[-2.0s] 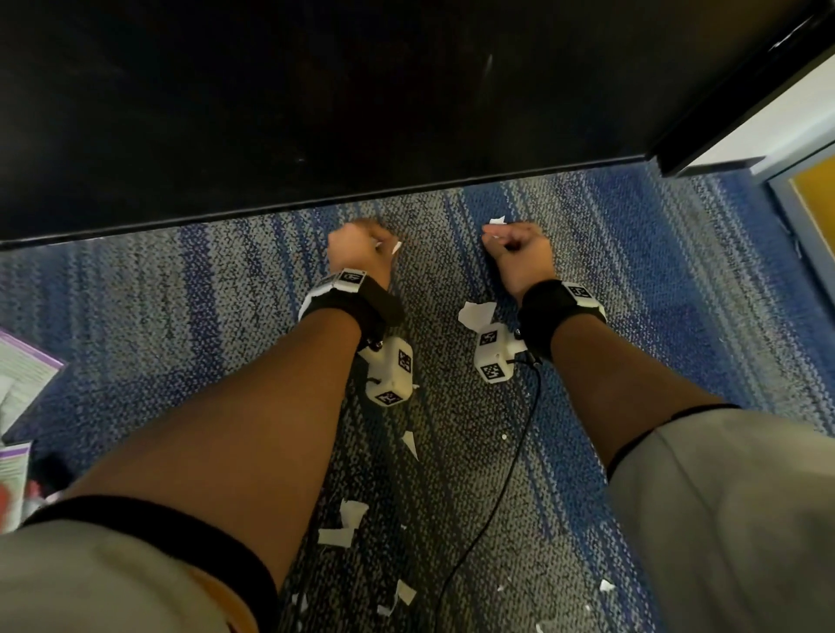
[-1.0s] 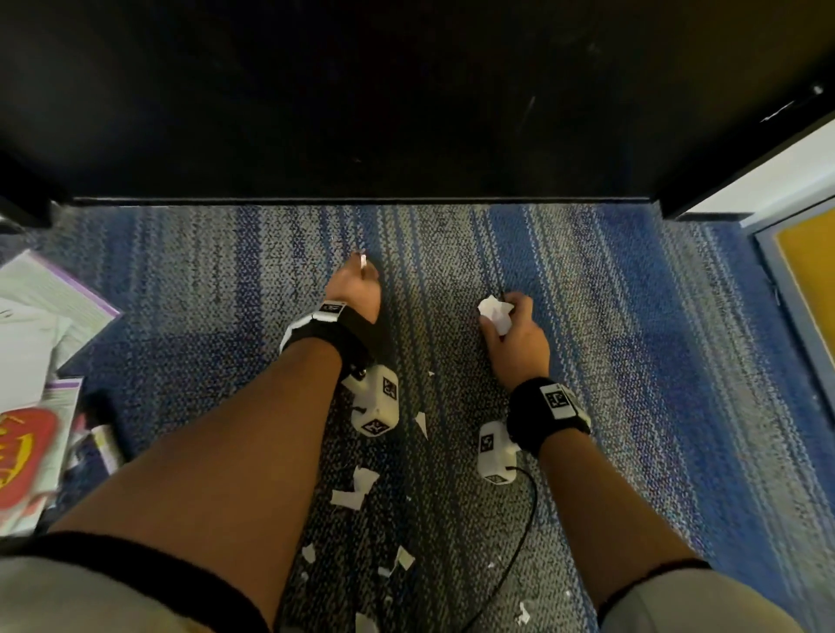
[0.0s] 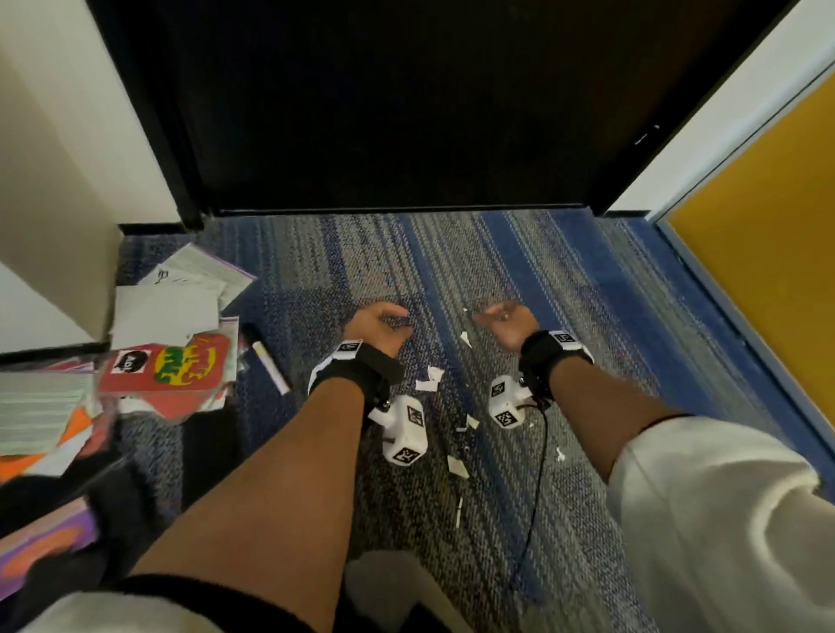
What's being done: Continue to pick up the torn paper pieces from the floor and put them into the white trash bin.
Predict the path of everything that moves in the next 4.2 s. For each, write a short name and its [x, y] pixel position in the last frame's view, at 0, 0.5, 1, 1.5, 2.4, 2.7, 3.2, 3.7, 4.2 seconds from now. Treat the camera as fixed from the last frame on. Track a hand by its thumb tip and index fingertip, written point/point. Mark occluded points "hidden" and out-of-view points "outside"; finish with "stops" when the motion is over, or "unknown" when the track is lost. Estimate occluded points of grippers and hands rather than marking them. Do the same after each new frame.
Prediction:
bunch of torn white paper scraps: [504, 312] [495, 334] [487, 309] [495, 308] [497, 413] [500, 412] [478, 433] [488, 427] [453, 407]
bunch of torn white paper scraps: [425, 321] [436, 370] [408, 330] [381, 355] [388, 374] [391, 380] [392, 392] [392, 404] hidden
angular white paper scrap: [457, 466] [457, 466] [457, 466] [457, 466] [457, 466] [457, 466] [457, 467] [473, 442] hidden
left hand: [411, 325]/[406, 316] [447, 383]/[438, 364] [406, 323]/[409, 345] [377, 339]/[390, 339] [392, 359]/[396, 387] [393, 386]/[411, 386] [406, 363]/[404, 405] [389, 373]/[407, 380] [405, 424]/[383, 415]
right hand: [481, 312]/[492, 321] [477, 327]/[484, 337] [461, 307]/[466, 307] [472, 305]/[476, 313] [463, 427]/[478, 421] [477, 413]/[488, 423] [455, 453]/[464, 447] [471, 430]/[479, 435] [430, 414]/[436, 437]

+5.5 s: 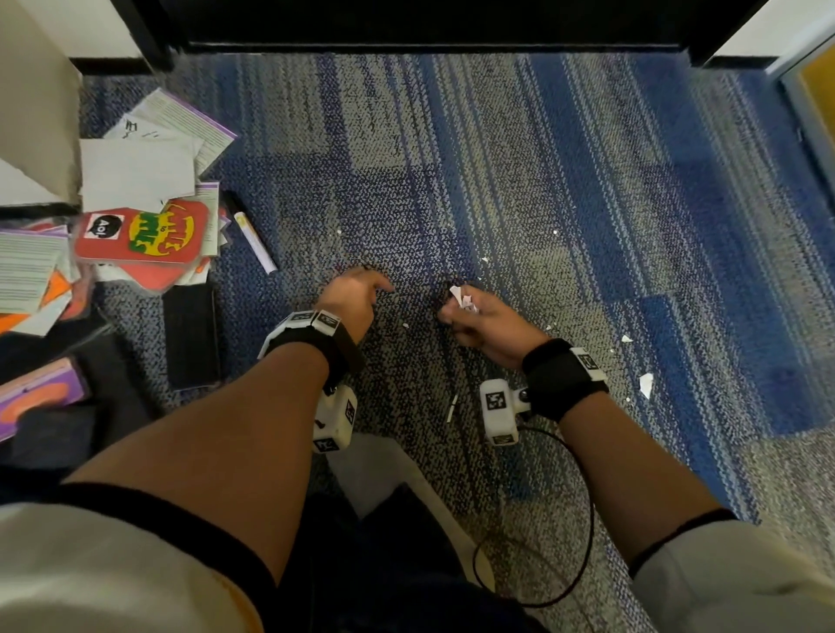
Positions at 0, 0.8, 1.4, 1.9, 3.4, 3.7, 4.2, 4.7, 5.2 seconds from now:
bunch of torn white paper scraps: [463, 299] [487, 289] [453, 239] [504, 289] hidden hidden hidden hidden hidden
bunch of torn white paper scraps: hidden hidden hidden hidden [480, 299] [523, 319] [589, 349] hidden hidden
left hand: [358, 298]/[386, 295] [415, 321]/[406, 321] [389, 263]/[393, 286] [429, 284]/[436, 312] [500, 309]/[486, 306] [561, 297]/[583, 306] [593, 363]/[586, 348] [569, 280]/[550, 294] [540, 262]/[547, 287]
right hand: [446, 310]/[451, 310] [457, 277]/[445, 293] [432, 235]/[438, 244] [489, 286]/[494, 290] [614, 318]/[598, 318] [673, 358]/[662, 362] [666, 375]/[655, 382] [689, 381]/[693, 393] [646, 338]/[638, 349]

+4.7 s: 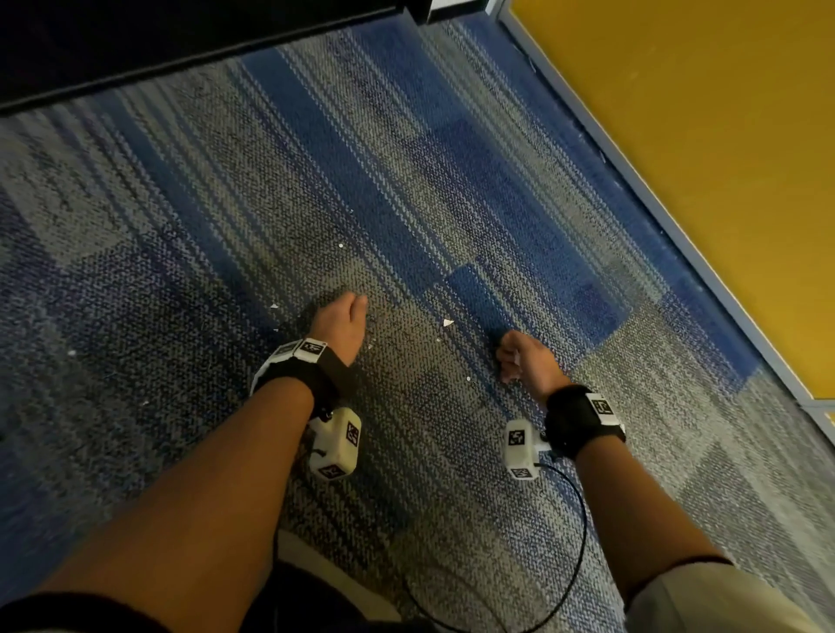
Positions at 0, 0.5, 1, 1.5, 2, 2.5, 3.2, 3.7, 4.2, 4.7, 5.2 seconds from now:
bunch of torn white paper scraps: hidden hidden hidden hidden hidden hidden [305, 294] [296, 288] [274, 276] outside hidden
left hand: [364, 297]/[358, 313] [323, 294]/[344, 314] [346, 316]/[361, 319] [378, 346]/[371, 336] [338, 303]/[328, 313] [164, 314]/[198, 327] [266, 386]/[258, 382] [299, 405]/[287, 397] [253, 371]/[248, 373] unknown
right hand: [510, 339]/[513, 353] [459, 319]/[457, 331] [444, 323]/[453, 330] [466, 304]/[460, 325] [468, 299]/[464, 322] [388, 304]/[373, 312] [271, 313]/[278, 304] [270, 298]/[278, 305] [241, 258]/[254, 256] unknown

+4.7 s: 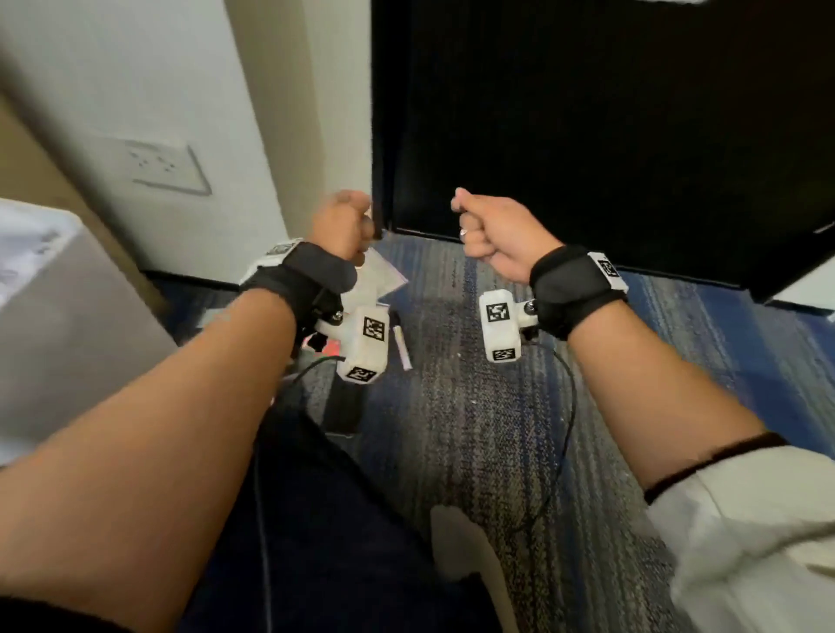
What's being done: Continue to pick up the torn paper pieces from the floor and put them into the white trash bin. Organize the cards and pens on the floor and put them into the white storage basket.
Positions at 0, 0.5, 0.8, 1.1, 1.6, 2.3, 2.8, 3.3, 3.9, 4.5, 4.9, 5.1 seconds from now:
orange and purple whiteboard eraser: [344, 407] [344, 407] [344, 407] [344, 407] [344, 407] [344, 407] [344, 407] [309, 353] [164, 348] [132, 364] [132, 425] [131, 471]
orange and purple whiteboard eraser: [240, 405] [240, 405] [240, 405] [240, 405] [240, 405] [240, 405] [240, 405] [240, 405] [264, 399] [274, 367] [138, 359] [137, 406]
left hand: [363, 204]/[365, 208] outside outside outside outside outside [240, 312]/[254, 302] [258, 334]/[276, 361] [155, 310]/[164, 321] [119, 318]/[154, 324] [127, 328]/[164, 344] [129, 392]/[135, 382]
right hand: [458, 195]/[462, 210] outside outside outside [23, 224]/[3, 226] [152, 184]/[120, 181] [304, 397]/[351, 356] [307, 343]/[310, 340] [242, 417]/[251, 392] [284, 372]/[279, 381] [161, 383]/[170, 368] [240, 369]/[243, 382]

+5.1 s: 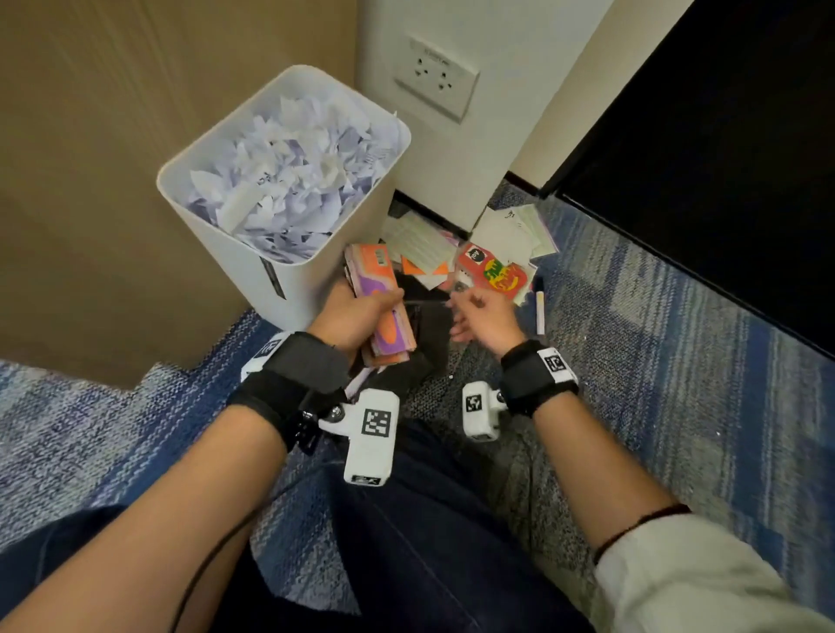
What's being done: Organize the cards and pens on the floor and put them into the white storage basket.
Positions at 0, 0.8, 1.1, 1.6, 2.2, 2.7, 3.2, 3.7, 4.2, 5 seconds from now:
orange and purple whiteboard eraser: [380, 300] [390, 315] [399, 323] hidden hidden [387, 352] hidden hidden hidden hidden
blue whiteboard eraser: hidden [469, 300] [430, 293] [380, 323] [387, 316] [391, 316] [344, 315] [346, 313] [344, 305] [354, 269]
red whiteboard eraser: hidden hidden hidden hidden [470, 330] [403, 284] [387, 347] [386, 344] [390, 339] [388, 314]
orange and purple whiteboard eraser: hidden hidden hidden [420, 296] [420, 296] [420, 296] [420, 296] [433, 294] [447, 291] [422, 304]
left hand: [399, 294]/[391, 283] [388, 285]/[392, 280] [375, 267]/[394, 267] [385, 287]/[350, 267] [386, 281]/[360, 265] [371, 243]/[365, 270] [388, 304]/[339, 301] [387, 305]/[349, 310] [386, 289]/[347, 293] [416, 262]/[403, 269]
right hand: [449, 297]/[449, 308] [466, 272]/[454, 276] [437, 280]/[432, 284] [424, 363]/[406, 344] [466, 340]/[479, 326] [414, 313]/[391, 274] [431, 316]/[404, 293] [427, 319]/[417, 296] [462, 281]/[446, 288] [442, 284]/[418, 261]

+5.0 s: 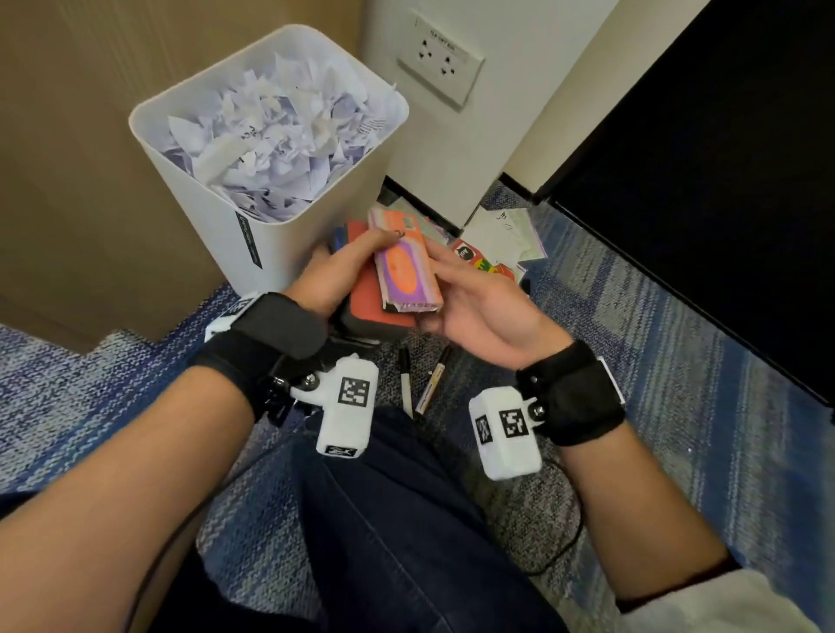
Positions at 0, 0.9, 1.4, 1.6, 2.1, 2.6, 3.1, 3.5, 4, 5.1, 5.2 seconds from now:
blue whiteboard eraser: [338, 240] hidden hidden hidden [382, 211] [484, 255] [539, 84] hidden hidden hidden hidden
red whiteboard eraser: [369, 290] [354, 286] [352, 283] [364, 297] [408, 269] [511, 311] [580, 174] hidden hidden hidden hidden
orange and purple whiteboard eraser: [404, 261] [423, 253] [424, 250] [425, 266] [477, 220] [631, 295] [755, 133] hidden hidden hidden hidden
orange and purple whiteboard eraser: hidden [372, 351] [455, 349] [446, 360] [487, 244] [539, 272] [594, 115] hidden hidden hidden hidden
left hand: [403, 236]/[389, 247] [393, 228]/[412, 266] [382, 226]/[403, 267] [393, 238]/[405, 269] [442, 217]/[428, 214] [546, 237]/[471, 219] [621, 78]/[548, 100] unknown
right hand: [428, 262]/[405, 238] [391, 375]/[403, 344] [461, 370]/[464, 354] [451, 361]/[459, 363] [482, 244]/[498, 196] [535, 272]/[526, 234] [642, 70]/[554, 92] unknown

